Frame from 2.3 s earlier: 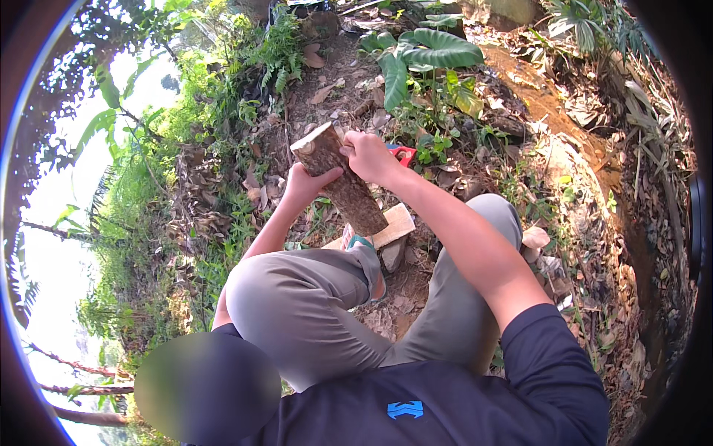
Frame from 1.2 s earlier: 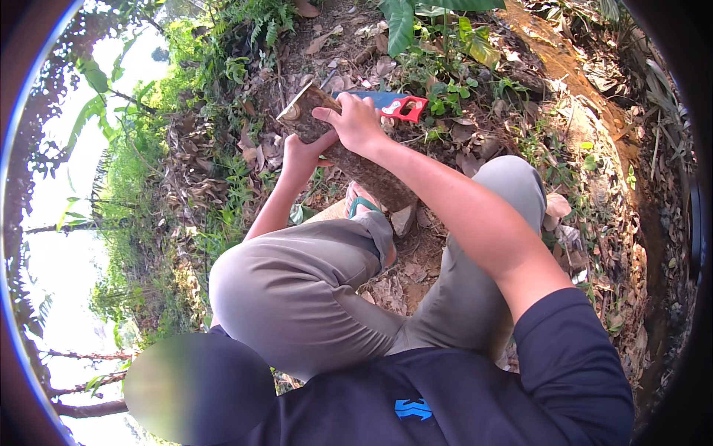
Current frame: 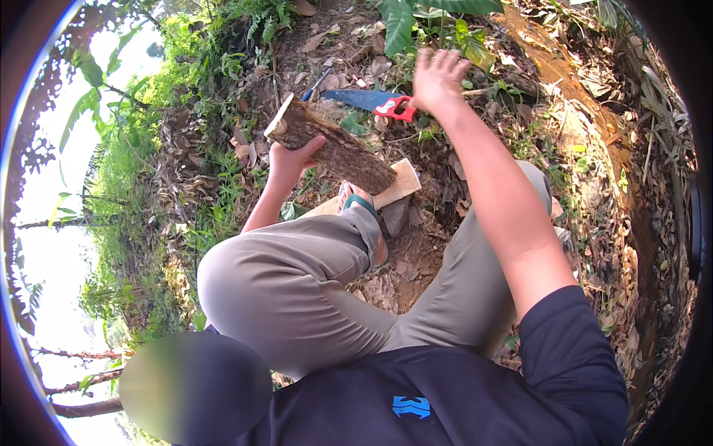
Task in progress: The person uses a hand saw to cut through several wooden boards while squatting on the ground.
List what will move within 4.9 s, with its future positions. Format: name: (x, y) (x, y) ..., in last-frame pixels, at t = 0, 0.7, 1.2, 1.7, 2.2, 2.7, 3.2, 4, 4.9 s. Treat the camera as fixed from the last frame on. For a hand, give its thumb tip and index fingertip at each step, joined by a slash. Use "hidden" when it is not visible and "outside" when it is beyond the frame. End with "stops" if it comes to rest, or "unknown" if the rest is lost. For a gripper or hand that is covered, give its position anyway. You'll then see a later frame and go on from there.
short bark-backed wood slab: (332, 147) (328, 149) (332, 148) (332, 150) (333, 152) (336, 150) (335, 152) (341, 148) (346, 143)
left hand: (319, 141)/(311, 135) (318, 144)/(310, 136) (315, 144)/(308, 136) (324, 150)/(313, 128) (328, 149)/(316, 129) (334, 152)/(321, 133) (331, 152)/(319, 130) (339, 151)/(332, 130) (345, 145)/(336, 141)
right hand: (410, 96)/(421, 54) (341, 142)/(339, 131) (412, 86)/(419, 81) (312, 134)/(307, 99) (319, 120)/(319, 113) (333, 84)/(338, 96) (310, 108)/(337, 108) (334, 102)/(344, 104) (345, 70)/(341, 81)

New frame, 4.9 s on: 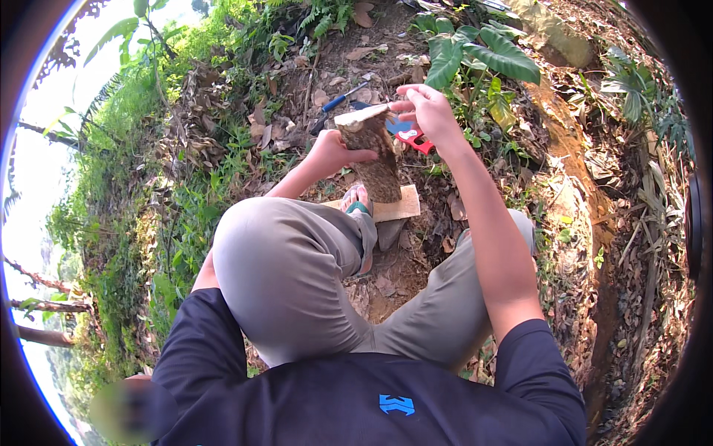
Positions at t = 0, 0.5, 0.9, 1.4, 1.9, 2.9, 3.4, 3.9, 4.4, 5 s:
short bark-backed wood slab: (372, 154) (364, 151) (351, 146) (335, 112) (344, 110) (349, 130) (343, 154) (356, 149) (362, 172) (360, 180)
left hand: (371, 156)/(363, 150) (365, 149)/(359, 140) (352, 134)/(345, 133) (327, 116)/(322, 115) (325, 106)/(333, 108) (337, 122)/(339, 121) (322, 152)/(332, 156) (322, 178)/(327, 193) (309, 178)/(311, 177) (313, 191)/(311, 187)
right hand: (401, 92)/(391, 99) (371, 91)/(373, 97) (369, 177)/(371, 149) (374, 133)/(379, 124) (369, 123)/(365, 117) (371, 165)/(381, 106) (392, 160)/(397, 166) (401, 141)/(402, 140) (403, 160)/(406, 155) (396, 180)/(403, 167)

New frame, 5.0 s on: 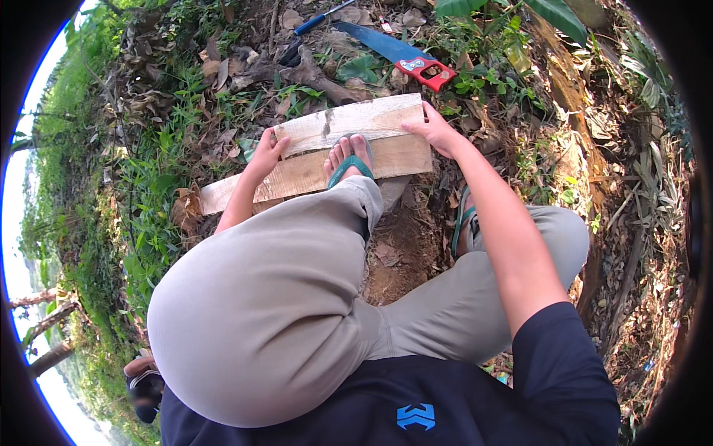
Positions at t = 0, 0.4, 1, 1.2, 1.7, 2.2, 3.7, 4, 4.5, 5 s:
short bark-backed wood slab: (350, 120) (347, 121) (350, 122) (350, 121) (350, 122) (347, 120) (348, 122) (347, 124) (360, 153) (359, 160)
left hand: (288, 136)/(284, 130) (287, 136)/(282, 129) (290, 134)/(284, 126) (289, 135)/(283, 126) (284, 145)/(279, 133) (282, 153)/(278, 146) (287, 157)/(271, 133) (278, 151)/(269, 131) (286, 153)/(281, 147) (314, 182)/(319, 143)
right hand: (400, 124)/(406, 105) (410, 113)/(405, 108) (415, 110)/(407, 109) (415, 111)/(408, 110) (414, 111)/(407, 108) (413, 111)/(405, 109) (416, 117)/(408, 104) (424, 105)/(411, 100) (423, 135)/(409, 111) (419, 171)/(400, 126)

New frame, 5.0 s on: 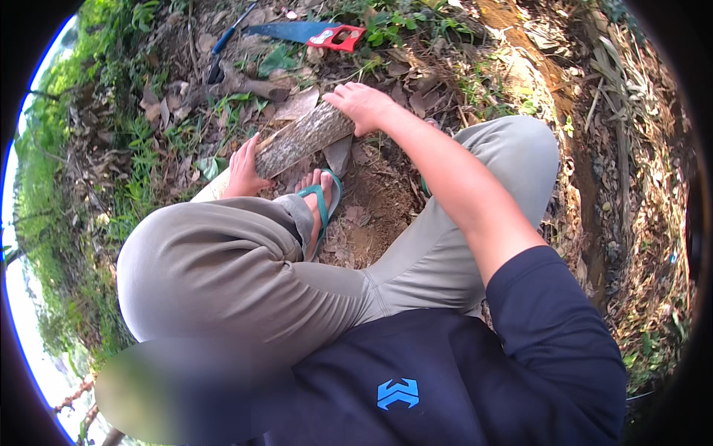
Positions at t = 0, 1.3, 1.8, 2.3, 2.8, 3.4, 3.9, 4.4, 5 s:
short bark-backed wood slab: (303, 138) (301, 141) (310, 127) (346, 89) (383, 86) (387, 82) (403, 85) (403, 94) (404, 93)
long pale wooden plank: (214, 190) (214, 190) (203, 202) (236, 166) (249, 147) (271, 142) (288, 143) (289, 154) (281, 160)
left hand: (273, 174)/(265, 138) (261, 189)/(242, 156) (271, 179)/(251, 145) (309, 145)/(287, 111) (317, 144)/(300, 100) (285, 142)/(271, 119) (243, 160)/(245, 152) (244, 158)/(249, 159) (262, 157)/(260, 148)
right hand: (361, 128)/(327, 94) (365, 122)/(340, 93) (376, 104)/(346, 74) (426, 64)/(392, 34) (460, 78)/(433, 44) (468, 69)/(439, 35) (485, 79)/(457, 40) (485, 88)/(455, 52) (488, 88)/(446, 47)

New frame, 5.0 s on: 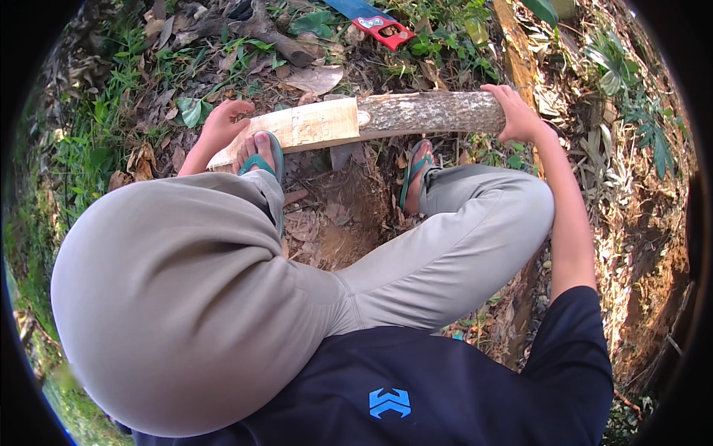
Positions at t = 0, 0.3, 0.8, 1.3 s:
hand saw with red handle and blue blade: (361, 13) (361, 13) (351, 11) outside
left hand: (250, 119)/(251, 108) (298, 110)/(299, 104) (326, 143)/(342, 122) (329, 146)/(352, 125)
right hand: (501, 138)/(484, 88) (473, 86)/(463, 48) (393, 50)/(388, 38) outside/(436, 3)

